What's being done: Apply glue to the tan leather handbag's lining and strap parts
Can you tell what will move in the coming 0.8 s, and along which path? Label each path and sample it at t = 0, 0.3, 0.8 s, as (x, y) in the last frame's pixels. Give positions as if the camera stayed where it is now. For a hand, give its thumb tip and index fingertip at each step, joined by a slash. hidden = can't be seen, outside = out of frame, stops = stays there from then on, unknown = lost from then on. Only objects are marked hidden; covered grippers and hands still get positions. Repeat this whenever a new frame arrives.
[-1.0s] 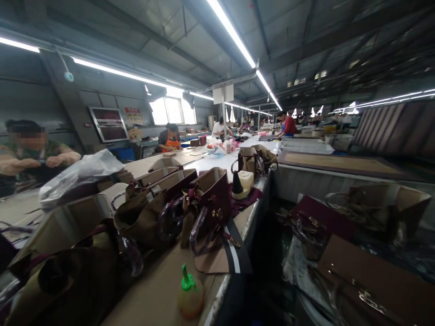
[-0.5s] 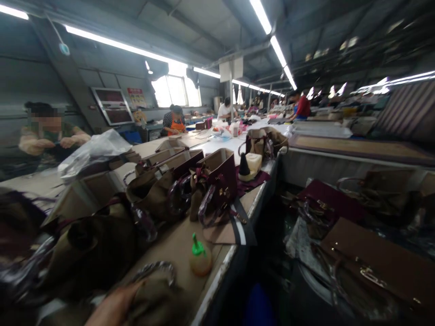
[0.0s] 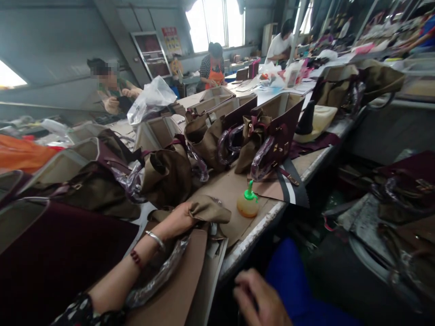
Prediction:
glue squeeze bottle with green nozzle: (248, 204) (248, 204) (258, 222)
left hand: (210, 217)/(203, 221) (213, 215)/(210, 218) (216, 215)/(213, 216)
right hand: (249, 267)/(247, 265) (249, 215)/(262, 195) (252, 227)/(253, 206)

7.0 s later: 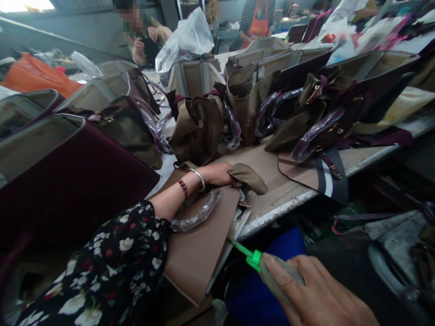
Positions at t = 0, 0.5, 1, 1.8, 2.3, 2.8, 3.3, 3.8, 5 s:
glue squeeze bottle with green nozzle: hidden hidden (297, 299) (284, 254) (291, 242) (297, 231) (303, 205) (300, 206) (297, 222)
tan leather handbag with olive lining: (203, 231) (201, 232) (200, 214) hidden hidden hidden (240, 167) (241, 164) (235, 178)
left hand: (239, 187)/(239, 185) (242, 187)/(246, 182) (222, 158)/(221, 158) unknown

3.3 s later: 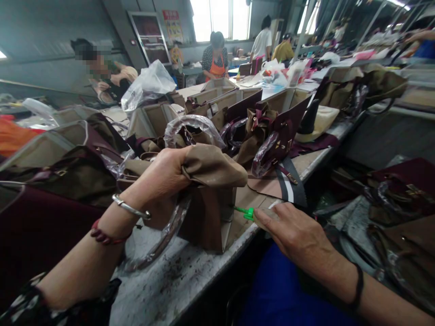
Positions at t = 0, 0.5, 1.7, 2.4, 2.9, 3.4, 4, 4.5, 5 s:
glue squeeze bottle with green nozzle: (266, 219) (264, 221) (267, 236) (263, 258) (264, 247) (264, 259) (259, 263) (263, 254) (267, 245)
tan leather handbag with olive lining: (200, 199) (201, 196) (188, 217) (182, 230) (186, 241) (178, 238) (171, 239) (175, 233) (179, 227)
left hand: (200, 170)/(206, 165) (203, 168)/(206, 166) (189, 204)/(192, 201) (176, 225)/(182, 215) (178, 235)/(200, 223) (167, 235)/(181, 222) (165, 232)/(174, 223) unknown
right hand: (272, 224)/(256, 214) (271, 222)/(256, 213) (273, 243)/(256, 226) (270, 262)/(251, 244) (271, 258)/(253, 244) (272, 264)/(252, 250) (268, 266)/(251, 251) (298, 238)/(296, 227) (267, 254)/(253, 235)

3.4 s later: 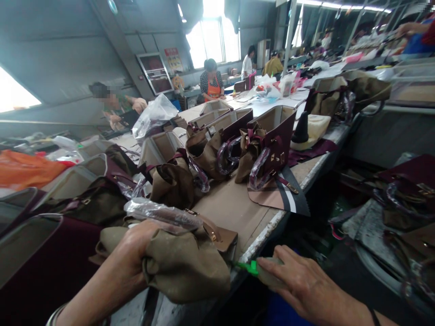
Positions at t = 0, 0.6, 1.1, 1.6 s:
glue squeeze bottle with green nozzle: (271, 273) (265, 277) (269, 267) (272, 258)
tan leather handbag with olive lining: (184, 254) (178, 256) (182, 249) (185, 244)
right hand: (279, 278)/(258, 264) (275, 281)/(256, 265) (301, 250)/(299, 237) (274, 267)/(257, 248)

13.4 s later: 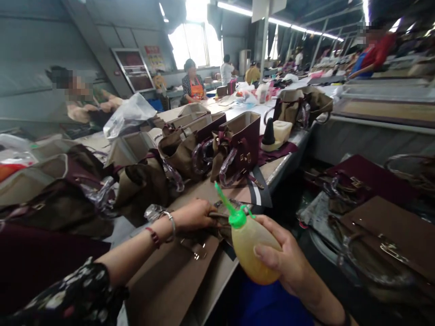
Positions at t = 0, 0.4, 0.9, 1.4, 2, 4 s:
glue squeeze bottle with green nozzle: (254, 246) (267, 249) (246, 225) (287, 272) (274, 285) (268, 285)
tan leather handbag with olive lining: (180, 270) (182, 275) (179, 272) (187, 272) stops
left hand: (219, 224)/(212, 225) (222, 222)/(214, 222) (224, 235)/(213, 224) (226, 222)/(218, 222) (224, 222)/(219, 219) (224, 224)/(220, 219)
right hand: (255, 245)/(242, 224) (269, 243)/(253, 224) (249, 220)/(240, 213) (280, 276)/(279, 254) (273, 290)/(264, 264) (279, 283)/(258, 269)

